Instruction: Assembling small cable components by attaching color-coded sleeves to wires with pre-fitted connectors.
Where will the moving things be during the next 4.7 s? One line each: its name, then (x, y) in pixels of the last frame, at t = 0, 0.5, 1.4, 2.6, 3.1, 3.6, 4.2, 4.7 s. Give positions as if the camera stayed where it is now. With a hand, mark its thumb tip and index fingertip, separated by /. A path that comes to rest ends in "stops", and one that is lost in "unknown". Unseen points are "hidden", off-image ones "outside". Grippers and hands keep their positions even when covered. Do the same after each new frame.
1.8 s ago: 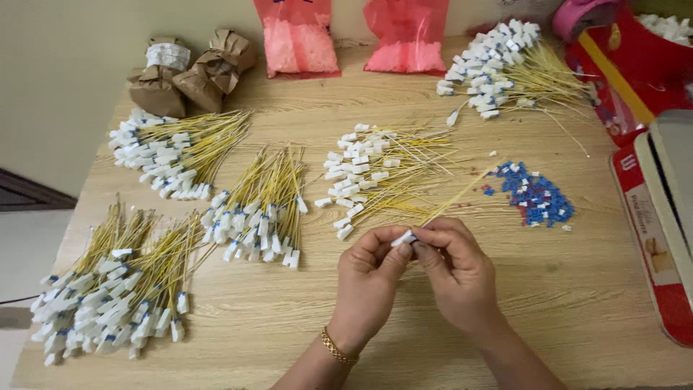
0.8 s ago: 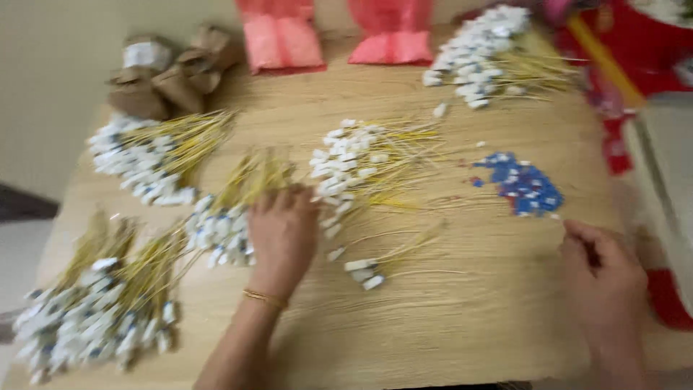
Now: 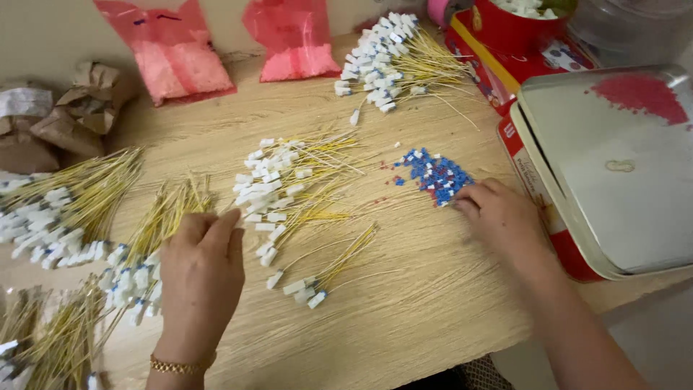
yellow wire with white connector: hidden (300, 217) (199, 273) (294, 253) (305, 239) (322, 228) (317, 227) (340, 220)
small blue sleeve: hidden hidden (279, 253) hidden (303, 248) (312, 247) (312, 248) (321, 242)
left hand: (237, 228)/(234, 212) (277, 246)/(286, 229) (195, 286)/(200, 269) (297, 265)/(303, 252) (299, 263)/(305, 251) (304, 263)/(308, 249) (308, 262)/(313, 249) (316, 255)/(318, 242)
right hand: (460, 203)/(460, 201) (406, 238)/(407, 234) (290, 256)/(290, 249) (306, 255)/(300, 248) (311, 265)/(300, 245) (317, 262)/(310, 245) (322, 261)/(311, 243) (344, 259)/(322, 241)

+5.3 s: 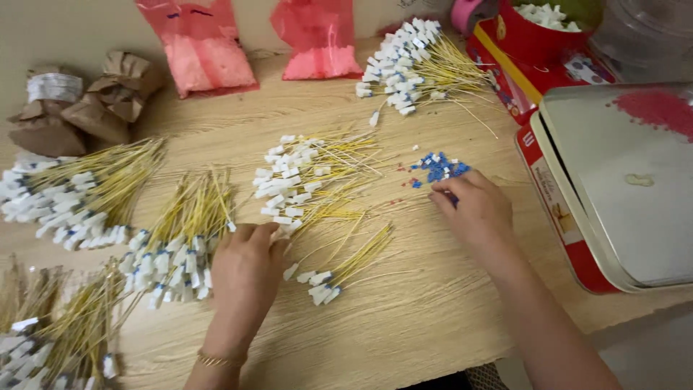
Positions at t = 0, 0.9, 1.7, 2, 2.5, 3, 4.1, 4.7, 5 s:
yellow wire with white connector: hidden (313, 229) (319, 200) (314, 199) (321, 207) (334, 213) (319, 248) stops
left hand: (281, 238)/(272, 226) (294, 257)/(285, 247) (293, 245)/(311, 244) (297, 251)/(306, 236) (316, 263)/(326, 242) (307, 266)/(311, 240) (282, 261)/(287, 245) (291, 219)/(285, 208) (305, 231)/(295, 221)
right hand: (433, 196)/(437, 190) (435, 184)/(440, 182) (322, 242)/(315, 234) (330, 244)/(324, 233) (320, 248)/(310, 241) (329, 251)/(320, 243) (416, 170)/(419, 165) (398, 129)/(400, 121) (357, 172)/(354, 161)

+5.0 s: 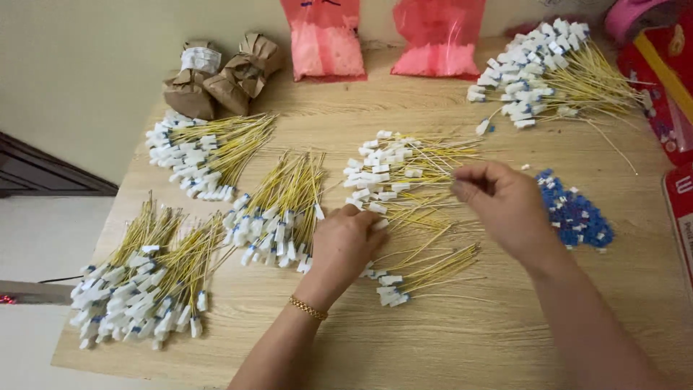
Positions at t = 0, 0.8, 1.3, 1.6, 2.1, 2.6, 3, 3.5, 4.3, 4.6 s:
yellow wire with white connector: (405, 213) (408, 209) (417, 215) (417, 256) (400, 260) (400, 260) hidden hidden hidden hidden
yellow wire with white connector: hidden hidden hidden hidden hidden (384, 221) (390, 221) (398, 219) (411, 252) (403, 263)
small blue sleeve: hidden hidden hidden hidden hidden (427, 199) (375, 241) (378, 246) hidden hidden
left hand: (384, 237)/(376, 224) (401, 265)/(393, 242) (393, 261)/(396, 246) (393, 275)/(396, 268) (358, 268)/(354, 252) (362, 237)/(359, 231) (371, 248)/(376, 231) (375, 270)/(387, 245) (372, 283)/(389, 259) (364, 256)/(374, 242)
right hand: (456, 190)/(455, 177) (398, 252)/(393, 238) (404, 274)/(387, 245) (496, 144)/(498, 139) (493, 130)/(490, 132) (431, 213)/(427, 193) (378, 246)/(377, 238) (385, 260)/(378, 247) (581, 185)/(581, 177) (566, 176)/(568, 174)

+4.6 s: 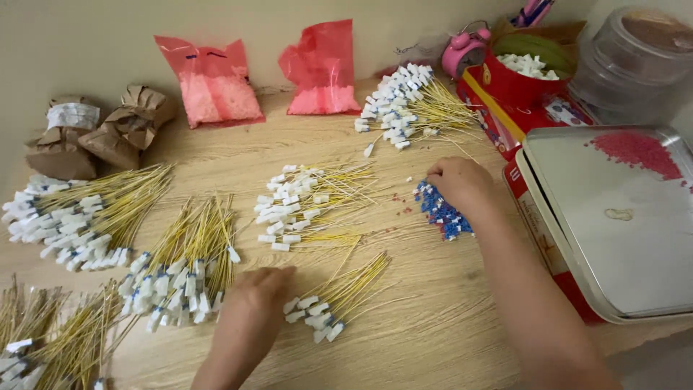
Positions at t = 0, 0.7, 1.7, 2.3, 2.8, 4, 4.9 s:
yellow wire with white connector: hidden (313, 240) (296, 212) (293, 227) (313, 223) (323, 264) (323, 264)
left hand: (282, 284)/(290, 268) (287, 262)/(286, 243) (274, 256)/(286, 243) (294, 268)/(300, 250) (294, 270)/(305, 262) (185, 261)/(182, 245) (274, 290)/(271, 273)
right hand: (430, 180)/(433, 179) (425, 176)/(426, 174) (294, 245)/(284, 240) (294, 253)/(290, 251) (301, 259)/(293, 251) (417, 184)/(427, 185) (424, 165)/(421, 162)

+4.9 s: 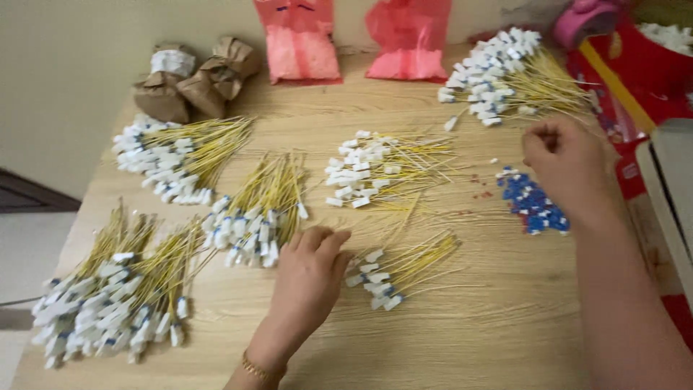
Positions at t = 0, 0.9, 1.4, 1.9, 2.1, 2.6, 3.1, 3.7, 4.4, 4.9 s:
yellow wire with white connector: hidden (383, 197) (386, 195) (391, 196) (392, 198) (388, 203) (387, 202) (399, 236) (399, 236) hidden
yellow wire with white connector: hidden hidden hidden hidden hidden hidden hidden hidden (365, 204) (393, 197)
small blue sleeve: hidden (404, 207) (395, 217) (405, 227) (400, 227) (388, 228) (385, 226) hidden hidden hidden
left hand: (349, 252)/(347, 234) (357, 216)/(360, 203) (369, 229)/(367, 212) (372, 242)/(371, 217) (386, 245)/(380, 221) (398, 251)/(389, 227) (388, 248)/(389, 229) (358, 268)/(356, 248) (342, 218)/(340, 209) (359, 226)/(369, 218)
right hand: (532, 144)/(529, 140) (411, 206)/(398, 196) (401, 221)/(393, 204) (411, 230)/(405, 217) (405, 233)/(403, 230) (396, 234)/(387, 224) (400, 248)/(387, 221) (531, 175)/(525, 164) (520, 160)/(520, 163) (499, 165)/(502, 160)

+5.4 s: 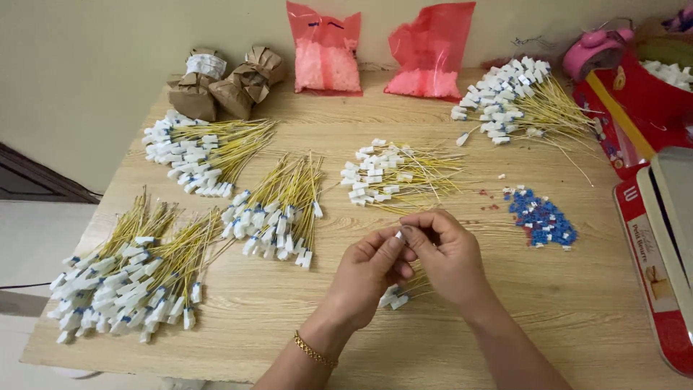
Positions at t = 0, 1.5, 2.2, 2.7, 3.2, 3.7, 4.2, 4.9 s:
yellow wire with white connector: (406, 223) (425, 219) (416, 224) (398, 241) (398, 241) hidden hidden hidden
yellow wire with white connector: hidden hidden hidden hidden hidden (390, 213) (406, 211) (410, 219)
left hand: (397, 240)/(410, 238) (415, 251)/(424, 238) (394, 245)/(400, 233) (368, 220)/(370, 208) (363, 216)/(359, 208) (371, 227)/(369, 223) (391, 249)/(396, 243) (389, 244)/(395, 237)
right hand: (406, 235)/(403, 224) (422, 241)/(413, 231) (417, 248)/(403, 227) (521, 198)/(524, 198) (508, 191)/(523, 196) (428, 224)/(432, 211) (395, 242)/(392, 233) (402, 253)/(391, 230)

